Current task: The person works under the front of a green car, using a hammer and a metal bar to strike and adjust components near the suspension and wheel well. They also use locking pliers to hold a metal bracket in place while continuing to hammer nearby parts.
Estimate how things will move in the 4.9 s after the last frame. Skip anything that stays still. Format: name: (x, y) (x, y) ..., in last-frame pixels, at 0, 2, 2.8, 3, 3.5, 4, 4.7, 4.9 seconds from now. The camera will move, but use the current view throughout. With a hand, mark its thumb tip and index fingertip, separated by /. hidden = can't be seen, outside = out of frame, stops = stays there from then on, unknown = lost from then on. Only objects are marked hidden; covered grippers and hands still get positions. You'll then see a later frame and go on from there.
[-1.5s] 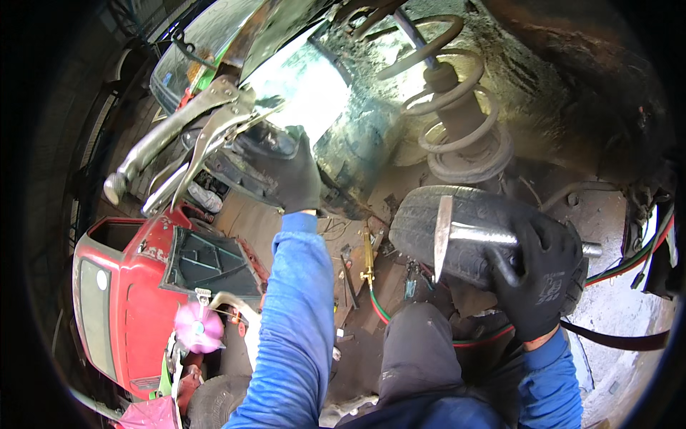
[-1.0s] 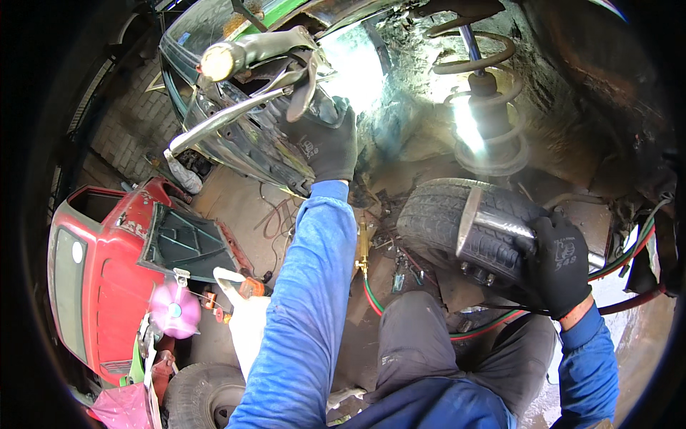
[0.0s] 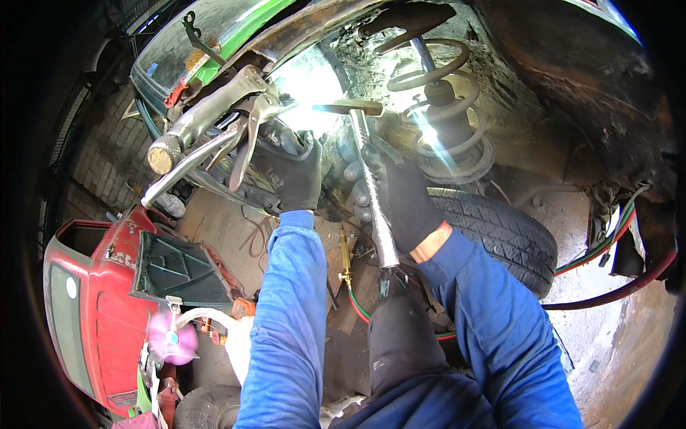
hammer with shiny steel handle: (369, 172) (355, 176) (376, 142) (356, 150) (361, 151) (369, 145) (374, 144) (375, 154)
small steel dolly bar: (284, 137) (290, 148) (291, 147) (289, 148) (291, 145) (291, 143) (293, 143) (301, 144)
left hand: (316, 140)/(256, 130) (319, 152)/(286, 138) (314, 146)/(259, 135) (316, 150)/(267, 132) (315, 143)/(266, 127) (316, 145)/(272, 129) (326, 144)/(273, 124) (330, 147)/(273, 126)
right hand: (366, 148)/(355, 149) (350, 168)/(341, 156) (375, 126)/(361, 125) (349, 136)/(342, 142) (336, 125)/(334, 137) (330, 117)/(320, 95) (366, 142)/(365, 141) (361, 144)/(361, 144)

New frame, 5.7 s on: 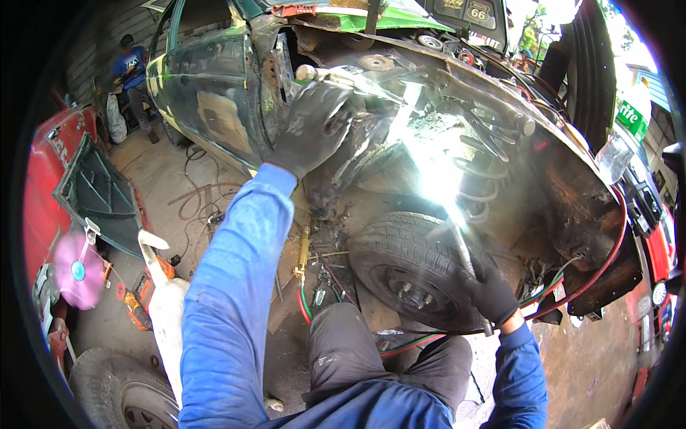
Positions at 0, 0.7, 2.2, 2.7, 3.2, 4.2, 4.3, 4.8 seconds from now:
hammer with shiny steel handle: (463, 255) (465, 247) hidden (452, 357) (416, 362) (490, 309) (493, 311) hidden
left hand: (344, 118)/(346, 95) (334, 101)/(327, 100) (322, 152)/(326, 152) (336, 143)/(338, 143) (327, 173)/(333, 159) (268, 180)/(285, 181) (282, 189)/(293, 195) unknown
right hand: (465, 279)/(465, 259) (471, 268)/(474, 240) (456, 289)/(455, 281) (450, 375)/(454, 384) (415, 380)/(419, 387) (483, 305)/(480, 322) (485, 311)/(479, 325) (488, 314)/(484, 315)

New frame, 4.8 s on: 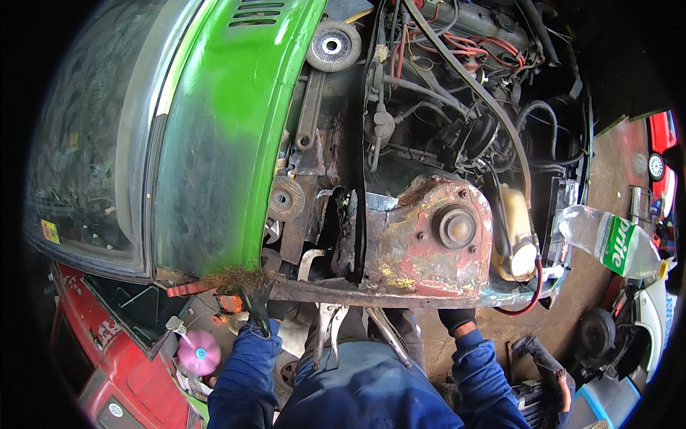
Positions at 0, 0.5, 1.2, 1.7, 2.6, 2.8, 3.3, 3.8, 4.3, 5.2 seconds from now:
right hand: (436, 296)/(437, 286) (421, 311)/(426, 296) (410, 320)/(415, 306) (407, 324)/(413, 311) (402, 329)/(407, 317) (405, 329)/(409, 316) unknown

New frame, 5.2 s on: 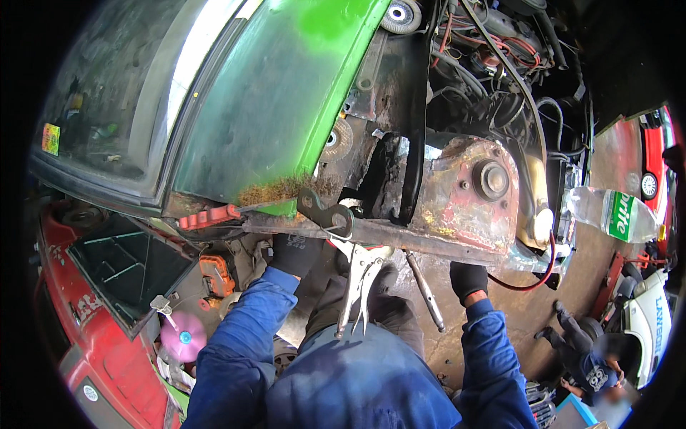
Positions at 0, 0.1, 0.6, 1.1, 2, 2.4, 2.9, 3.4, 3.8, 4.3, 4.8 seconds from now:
left hand: (320, 228)/(316, 223) (320, 225)/(315, 220) (307, 226)/(304, 215) (311, 236)/(309, 228) (309, 243)/(306, 235) (312, 243)/(310, 232) (307, 239)/(307, 229) (320, 241)/(319, 231) (310, 237)/(307, 228) unknown
right hand: (455, 263)/(456, 257) (454, 263)/(455, 260) (447, 268)/(447, 272) (446, 266)/(446, 261) (452, 262)/(447, 250) (451, 262)/(449, 252) stops

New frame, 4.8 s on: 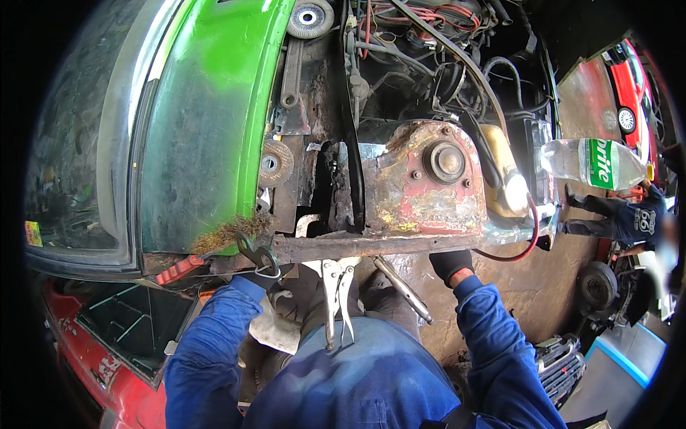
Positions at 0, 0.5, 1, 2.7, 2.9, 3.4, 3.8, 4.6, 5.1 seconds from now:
right hand: (434, 247)/(432, 240) (432, 242)/(430, 235) (431, 242)/(430, 235) (436, 234)/(438, 236) (436, 235)/(439, 237) (441, 230)/(445, 229) (443, 231)/(446, 231) (439, 232)/(443, 232) (438, 233)/(441, 233)

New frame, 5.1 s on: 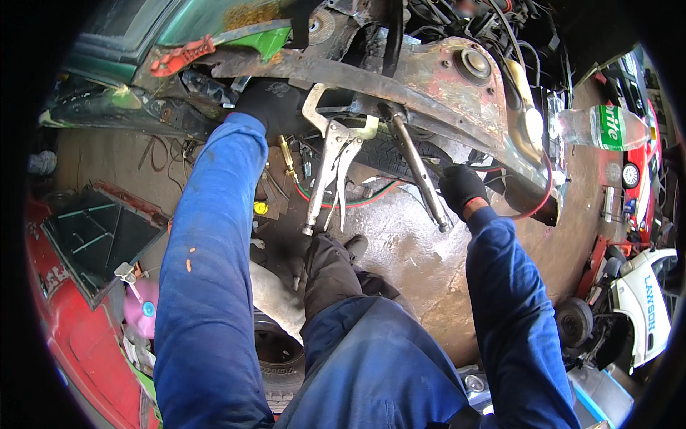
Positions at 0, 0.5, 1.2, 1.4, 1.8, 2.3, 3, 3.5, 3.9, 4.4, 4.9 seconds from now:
left hand: (310, 127)/(302, 98) (306, 128)/(305, 90) (307, 128)/(303, 99) (305, 128)/(305, 98) (306, 133)/(299, 93) (303, 129)/(301, 94) (302, 129)/(298, 96) (306, 128)/(303, 97) (305, 131)/(301, 97) (303, 131)/(294, 101) (306, 126)/(293, 109)

